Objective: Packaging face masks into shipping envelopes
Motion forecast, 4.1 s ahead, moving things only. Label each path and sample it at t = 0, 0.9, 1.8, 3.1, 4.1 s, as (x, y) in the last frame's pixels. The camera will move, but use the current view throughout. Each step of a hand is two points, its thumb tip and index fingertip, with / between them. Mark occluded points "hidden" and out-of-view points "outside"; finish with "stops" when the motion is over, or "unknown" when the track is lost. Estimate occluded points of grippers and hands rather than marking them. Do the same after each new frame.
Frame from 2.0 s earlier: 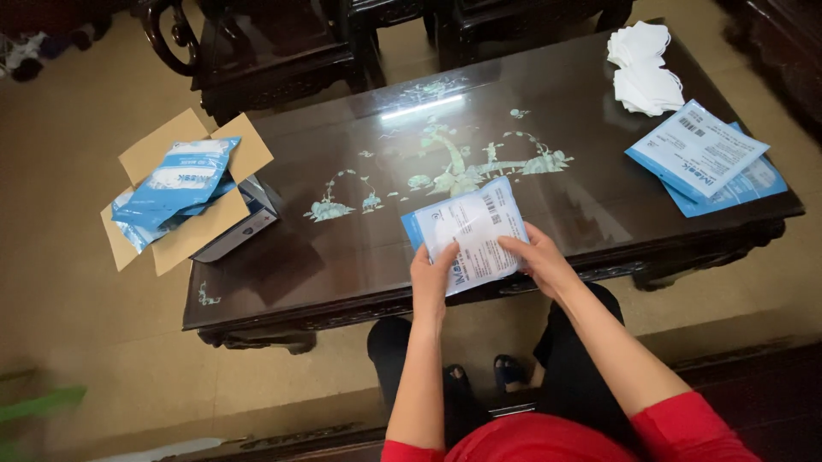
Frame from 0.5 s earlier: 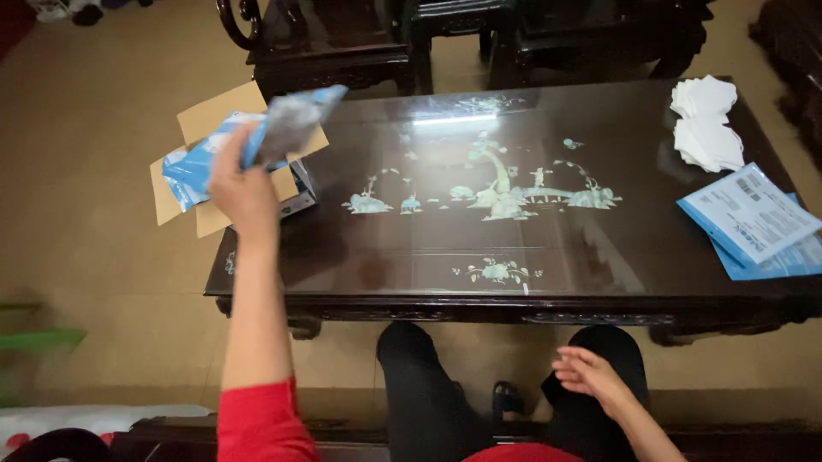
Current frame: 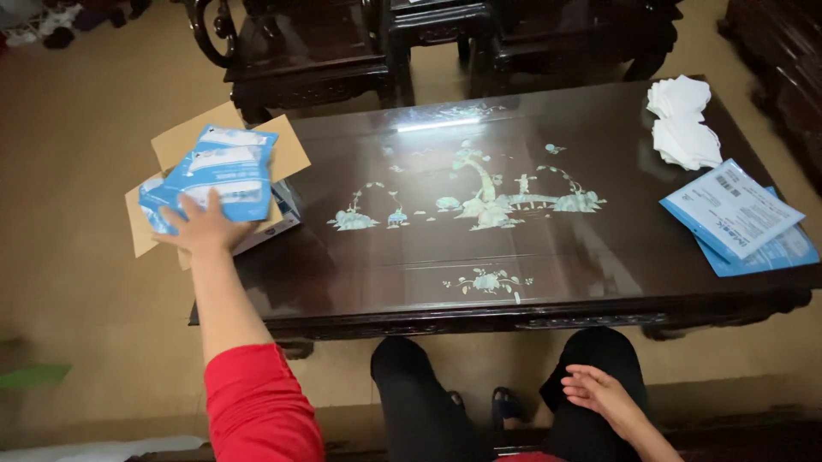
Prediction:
blue and white mask pouch: (221, 190) (191, 215) stops
blue and white mask pouch: (732, 209) (732, 209) (708, 198) (576, 325) (539, 289)
stack of white face masks: (686, 141) (686, 141) (686, 141) (650, 185) (435, 247)
left hand: (259, 219)/(211, 189) (351, 198)/(342, 188) (452, 271)/(460, 261) (534, 351)/(539, 341) (458, 280)/(449, 259)
right hand: (577, 374)/(567, 369) (635, 339)/(623, 333) (708, 221)/(707, 232) (631, 211)/(650, 179) (493, 284)/(487, 258)

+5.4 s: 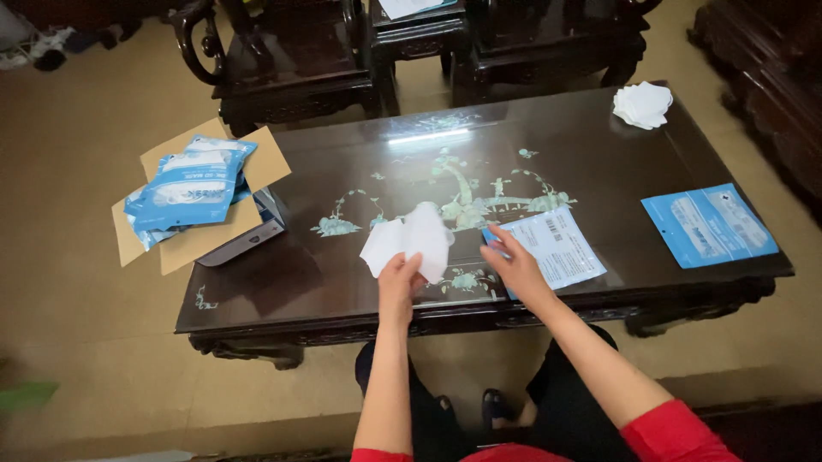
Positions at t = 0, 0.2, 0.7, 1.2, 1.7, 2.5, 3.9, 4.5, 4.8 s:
blue and white mask pouch: (546, 253) (546, 253) (546, 253) (547, 248) (543, 246) (509, 254) stops
white folded face mask: (425, 240) (464, 283) (449, 289) (487, 260) (491, 256) hidden hidden hidden hidden
left hand: (420, 255)/(419, 253) (451, 279)/(447, 273) (463, 286)/(459, 282) (504, 253)/(487, 254) (499, 259)/(483, 257) (480, 260)/(467, 250) (507, 280)/(513, 256) (394, 254)/(382, 246) (365, 247)/(371, 244)
right hand: (483, 254)/(492, 225) (473, 262)/(474, 227) (487, 277)/(488, 270) (510, 271)/(518, 273) (512, 269)/(518, 276) (545, 252)/(551, 239) (524, 278)/(518, 250) (514, 283)/(511, 263) (514, 284)/(512, 263)

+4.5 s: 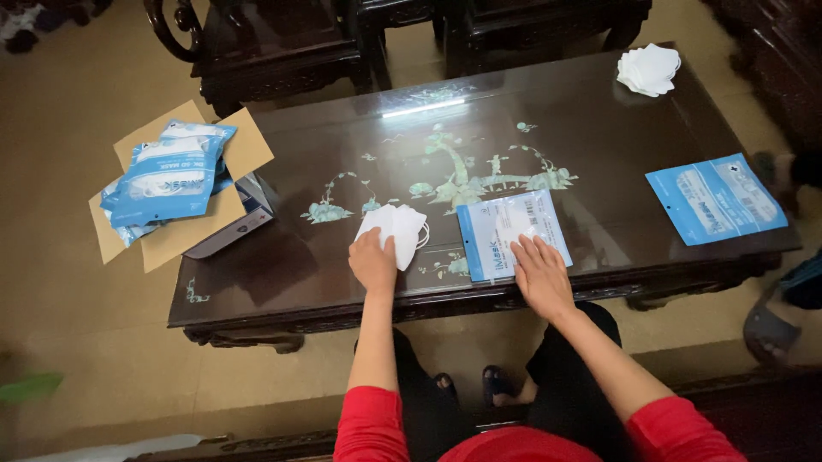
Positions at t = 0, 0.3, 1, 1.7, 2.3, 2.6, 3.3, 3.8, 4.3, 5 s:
blue and white mask pouch: (514, 236) (515, 235) (520, 233) (517, 236) (515, 232) (517, 232) (496, 229) (498, 236) (509, 236) (510, 235)
white folded face mask: hidden (373, 229) (457, 257) (436, 259) (463, 241) (470, 239) hidden hidden hidden hidden
left hand: (390, 240)/(377, 231) (359, 235)/(365, 232) (436, 270)/(454, 252) (439, 255)/(428, 251) (458, 246)/(452, 240) (467, 245)/(461, 238) (485, 244)/(475, 247) (489, 246)/(477, 243) (503, 263)/(496, 227) (485, 259)/(466, 239)
right hand: (515, 266)/(512, 245) (515, 267)/(513, 246) (471, 259)/(473, 240) (481, 264)/(495, 254) (486, 259)/(494, 264) (485, 260)/(493, 265) (545, 234)/(561, 211) (533, 251)/(538, 240) (536, 253)/(544, 243) (506, 268)/(501, 246)

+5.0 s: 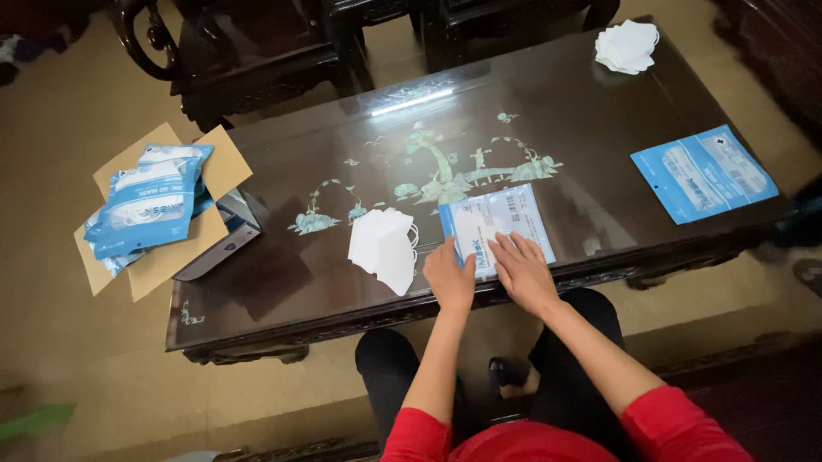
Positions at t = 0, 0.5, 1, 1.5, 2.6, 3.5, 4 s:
blue and white mask pouch: (496, 232) (496, 234) (498, 232) (501, 233) (505, 231) (487, 228) (477, 238)
white folded face mask: hidden hidden (394, 258) (441, 263) (454, 239) hidden hidden
left hand: (474, 258)/(452, 239) (463, 251)/(448, 233) (397, 262)/(368, 252) (439, 269)/(438, 243) (454, 241)/(439, 231) (476, 238)/(464, 242) (458, 247)/(442, 238)
right hand: (495, 265)/(488, 244) (493, 267)/(486, 247) (492, 266)/(487, 248) (448, 273)/(440, 255) (475, 257)/(481, 257) (466, 271)/(468, 266) (511, 242)/(516, 229)

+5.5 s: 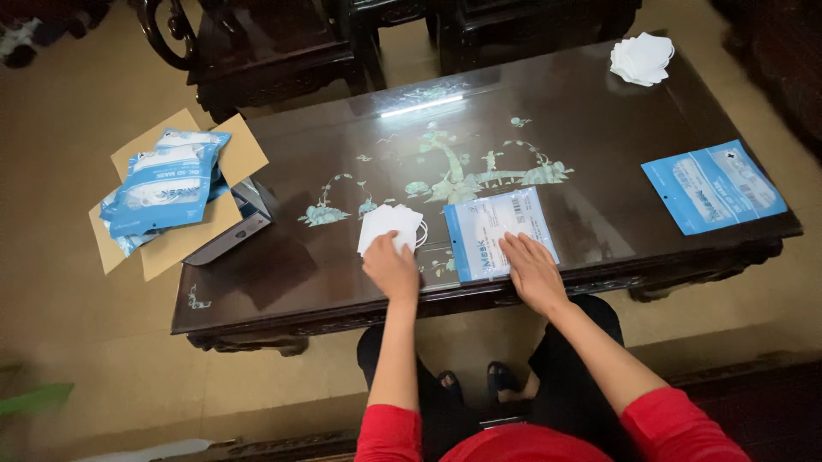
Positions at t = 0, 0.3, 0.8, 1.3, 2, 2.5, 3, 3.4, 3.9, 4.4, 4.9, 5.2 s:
white folded face mask: hidden hidden (378, 232) (381, 223) (449, 263) (425, 259) (447, 247) (454, 239) (452, 234) hidden hidden hidden
left hand: (404, 248)/(398, 234) (397, 248)/(381, 236) (361, 242)/(360, 238) (370, 231)/(364, 226) (440, 257)/(403, 233) (422, 254)/(412, 252) (451, 244)/(436, 239) (447, 246)/(437, 236) (459, 242)/(447, 238) (462, 239)/(453, 231) (488, 250)/(475, 240) (472, 239)/(454, 227)
right hand: (511, 266)/(499, 242) (512, 266)/(500, 242) (512, 267)/(500, 243) (511, 262)/(500, 242) (460, 263)/(463, 239) (465, 259)/(477, 247) (473, 259)/(478, 260) (477, 258)/(481, 258) (470, 263)/(477, 266) (519, 239)/(545, 213) (520, 240)/(528, 217) (523, 242)/(533, 222)

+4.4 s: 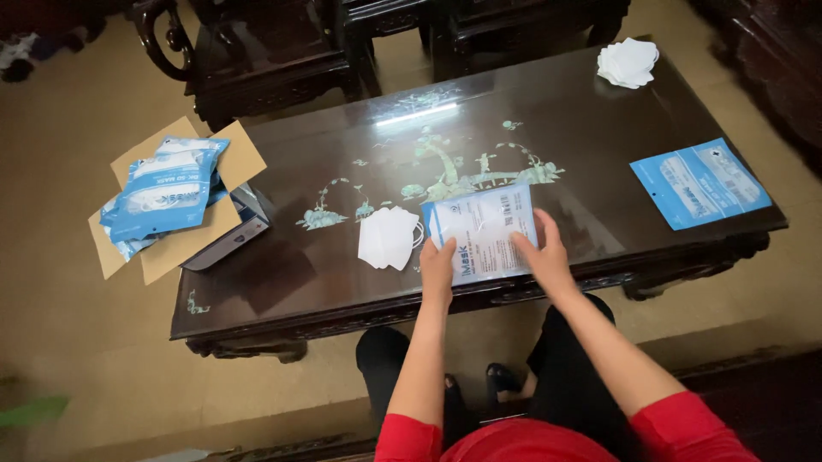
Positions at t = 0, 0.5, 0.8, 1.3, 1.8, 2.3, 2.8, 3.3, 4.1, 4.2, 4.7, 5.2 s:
blue and white mask pouch: (482, 235) (481, 233) (489, 233) (500, 232) (504, 231) (504, 234) (507, 229) (508, 233) (507, 231) (506, 230) (487, 238) (483, 236)
white folded face mask: hidden hidden hidden hidden hidden (404, 230) (450, 233) (420, 246) (463, 234) (461, 230) hidden hidden
left hand: (456, 238)/(447, 231) (480, 247)/(468, 239) (465, 238)/(448, 227) (506, 272)/(496, 246) (400, 246)/(378, 242) (406, 238)/(394, 229) (429, 244)/(416, 231) (428, 242)/(413, 237) (472, 241)/(461, 243) (471, 230)/(462, 240) (469, 248)/(466, 251) (465, 246)/(447, 237)
right hand: (510, 237)/(535, 211) (512, 237)/(519, 215) (515, 240)/(524, 221) (531, 233)/(541, 199) (496, 263)/(492, 239) (478, 244)/(486, 211) (467, 241)/(470, 230) (463, 257)/(483, 249) (479, 252)/(484, 255) (478, 255)/(483, 255) (521, 233)/(533, 216) (509, 246)/(519, 225)

